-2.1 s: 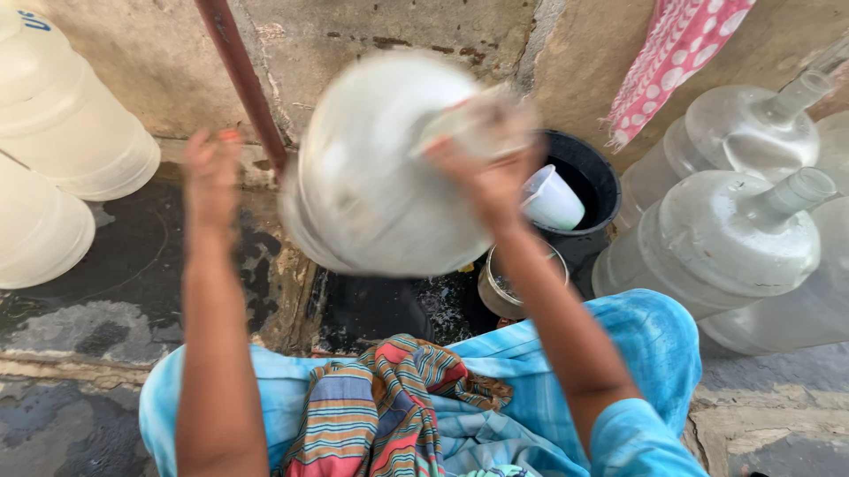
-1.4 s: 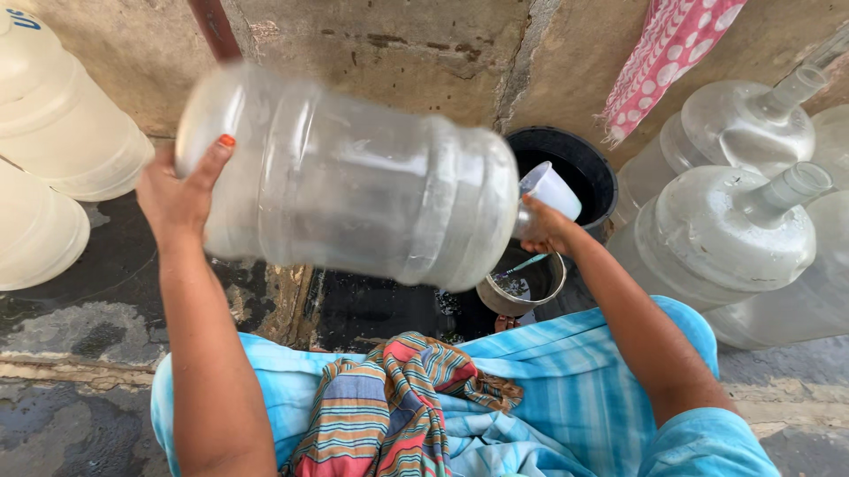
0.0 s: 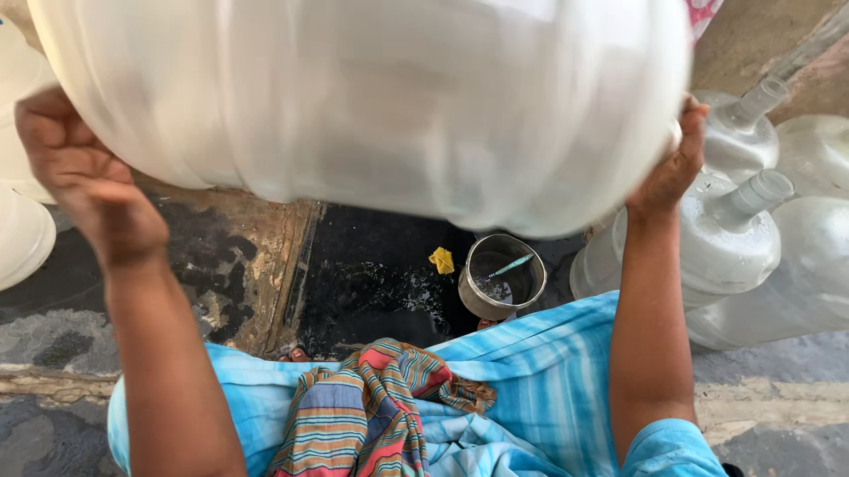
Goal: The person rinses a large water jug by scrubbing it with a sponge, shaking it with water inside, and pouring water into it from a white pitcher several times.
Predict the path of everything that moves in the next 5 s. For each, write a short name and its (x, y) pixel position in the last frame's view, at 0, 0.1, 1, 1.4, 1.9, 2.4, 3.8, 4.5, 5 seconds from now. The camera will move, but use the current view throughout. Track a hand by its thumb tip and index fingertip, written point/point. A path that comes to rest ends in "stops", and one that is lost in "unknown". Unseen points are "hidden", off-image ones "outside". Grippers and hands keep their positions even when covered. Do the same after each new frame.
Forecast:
large clear plastic water jug: (371, 86) (390, 99) (361, 83) (369, 139) (381, 80) (384, 154) (363, 211) (394, 119) (383, 131)
left hand: (126, 150)/(96, 92) (200, 168)/(73, 77) (173, 172)/(96, 80) (239, 149)/(192, 109) (125, 203)/(73, 132) (248, 162)/(215, 140) (250, 174)/(217, 196) (249, 196)/(204, 134) (215, 170)/(210, 135)
right hand: (687, 116)/(664, 106) (702, 113)/(666, 112) (669, 131)/(650, 112) (602, 140)/(566, 159) (720, 114)/(670, 111) (605, 142)/(581, 163) (540, 174)/(525, 206) (675, 122)/(635, 130) (639, 131)/(618, 134)

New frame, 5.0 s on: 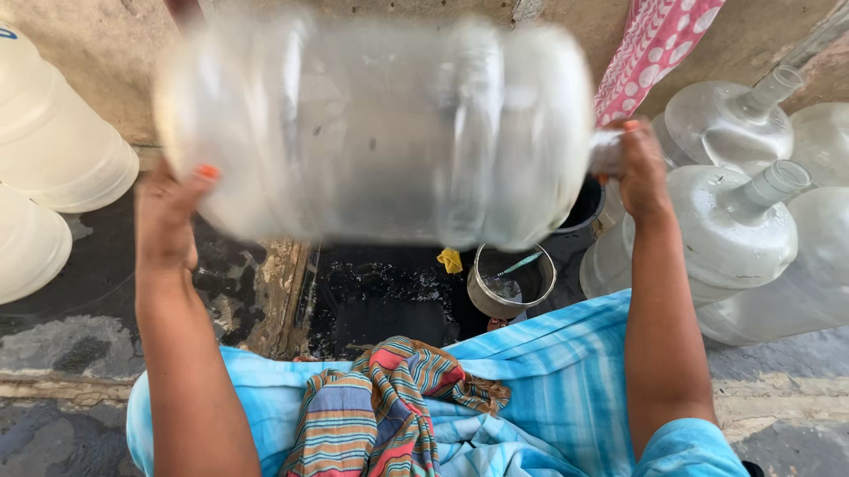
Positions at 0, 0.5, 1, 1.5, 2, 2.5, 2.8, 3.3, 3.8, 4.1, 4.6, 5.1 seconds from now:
large clear plastic water jug: (378, 133) (372, 146) (363, 106) (384, 155) (397, 104) (367, 150) (374, 222) (379, 127) (380, 234) (352, 91) (376, 214) (350, 98)
left hand: (213, 175)/(209, 142) (228, 174)/(195, 141) (159, 177)/(140, 139) (246, 175)/(225, 150) (164, 207)/(162, 140) (230, 180)/(198, 150) (251, 198)/(222, 212) (265, 283)/(57, 204) (255, 201)/(231, 211) (169, 253)/(83, 143) (254, 185)/(208, 182) (189, 238)/(62, 143)
right hand: (633, 125)/(613, 129) (617, 126)/(597, 133) (656, 111)/(627, 116) (629, 127)/(592, 153) (706, 125)/(690, 106) (597, 139)/(563, 166) (551, 181)/(557, 196) (664, 111)/(627, 96) (555, 172)/(567, 223) (697, 107)/(641, 104) (567, 164)/(553, 214) (663, 105)/(642, 84)

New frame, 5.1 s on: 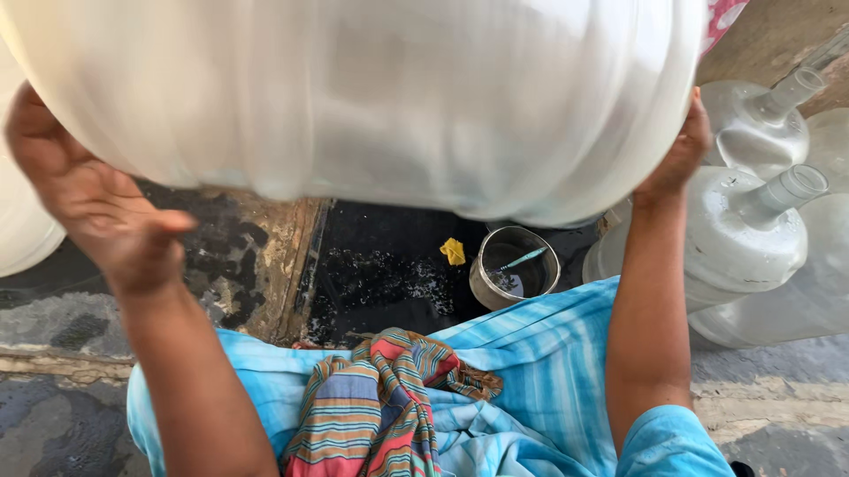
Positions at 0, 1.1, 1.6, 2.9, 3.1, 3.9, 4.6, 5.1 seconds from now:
large clear plastic water jug: (365, 80) (434, 102) (397, 178) (383, 131) (397, 97) (367, 155) (396, 132) (423, 83)
left hand: (200, 216)/(70, 113) (296, 244)/(148, 112) (274, 166)/(238, 155) (224, 180)/(197, 131) (220, 255)/(67, 144) (224, 192)/(193, 145) (263, 160)/(214, 126) (204, 209)/(149, 111)
right hand: (681, 100)/(660, 77) (701, 115)/(645, 107) (585, 151)/(566, 195) (634, 122)/(614, 128) (738, 118)/(684, 106) (614, 124)/(592, 148) (622, 134)/(596, 160) (718, 109)/(681, 99)

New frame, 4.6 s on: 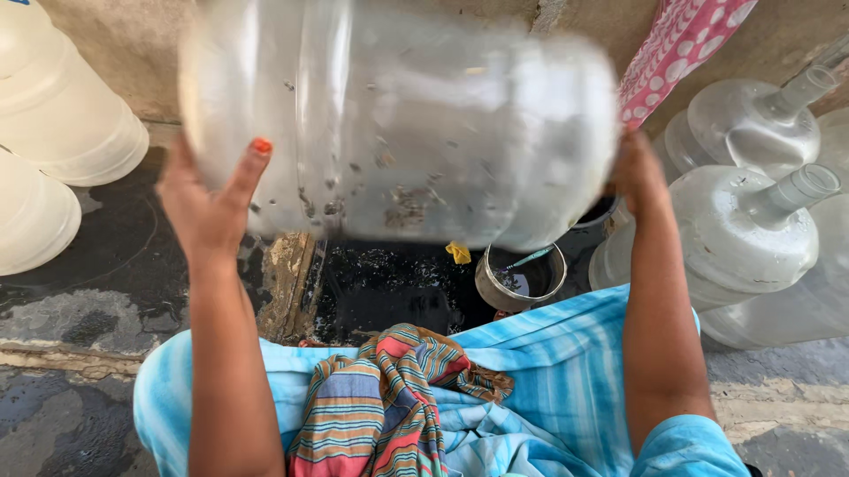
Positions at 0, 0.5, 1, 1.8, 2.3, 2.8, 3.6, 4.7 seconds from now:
large clear plastic water jug: (398, 126) (425, 75) (395, 131) (431, 104) (393, 215) (402, 109) (371, 98) (351, 77)
left hand: (265, 151)/(217, 119) (205, 197)/(152, 100) (268, 172)/(213, 132) (266, 217)/(167, 102) (265, 191)/(239, 196) (256, 191)/(168, 103) (210, 257)/(29, 157) (213, 214)/(56, 107)
right hand: (626, 128)/(600, 155) (724, 102)/(686, 92) (626, 126)/(592, 148) (717, 106)/(670, 86) (580, 145)/(573, 179) (673, 116)/(638, 105) (701, 121)/(659, 118) (650, 117)/(619, 93)

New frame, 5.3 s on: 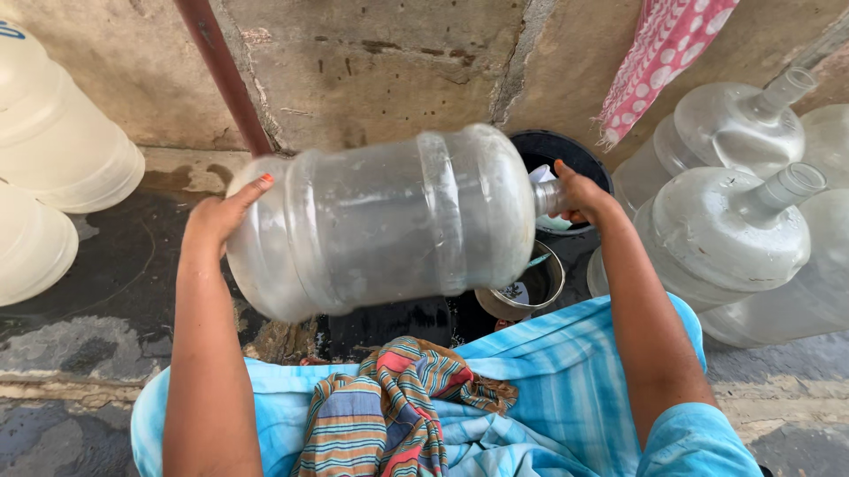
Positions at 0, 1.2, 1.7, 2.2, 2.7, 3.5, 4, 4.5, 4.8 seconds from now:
large clear plastic water jug: (385, 223) (384, 161) (381, 117) (362, 170) (356, 165) (389, 124) (398, 227) (390, 109) (384, 192)
left hand: (268, 181)/(240, 204) (235, 205)/(212, 169) (240, 230)/(106, 132) (212, 177)/(196, 168) (211, 162)/(183, 137) (250, 240)/(131, 150) (274, 199)/(247, 218) (267, 246)/(112, 167) (260, 188)/(228, 169)
right hand: (555, 160)/(546, 194) (619, 133)/(600, 145) (648, 119)/(618, 104) (581, 144)/(570, 153) (599, 134)/(573, 150) (686, 123)/(653, 107) (574, 159)/(571, 200) (684, 111)/(641, 101) (581, 148)/(565, 186)

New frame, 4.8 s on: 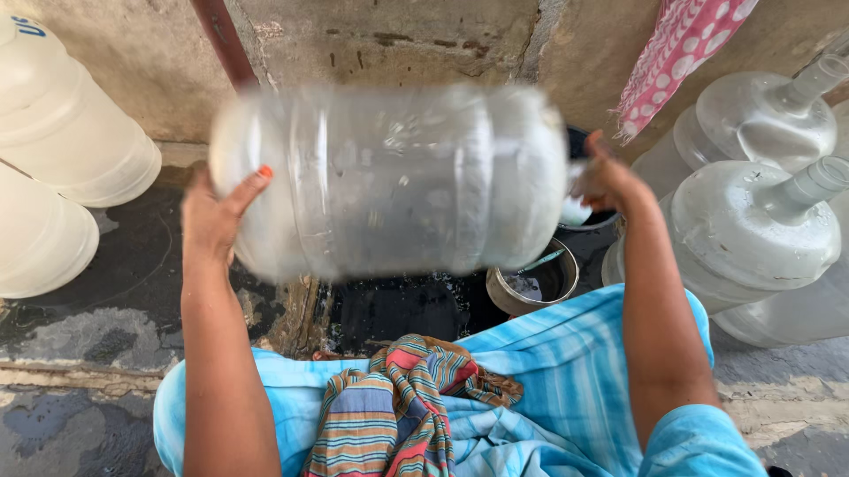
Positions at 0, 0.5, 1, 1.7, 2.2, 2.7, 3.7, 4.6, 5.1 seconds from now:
large clear plastic water jug: (391, 182) (351, 71) (396, 193) (411, 97) (396, 228) (399, 96) (402, 107) (470, 73) (500, 79)
left hand: (266, 178)/(235, 159) (151, 201)/(92, 122) (278, 177)/(247, 183) (262, 220)/(198, 138) (273, 200)/(253, 203) (256, 205)/(192, 130) (273, 229)/(192, 138) (360, 137)/outside unknown
right hand: (595, 136)/(577, 176) (677, 102)/(648, 93) (603, 144)/(574, 198) (693, 116)/(650, 93) (576, 159)/(572, 197) (665, 122)/(637, 115) (657, 123)/(625, 122) (581, 149)/(562, 136) (523, 127)/(512, 116)

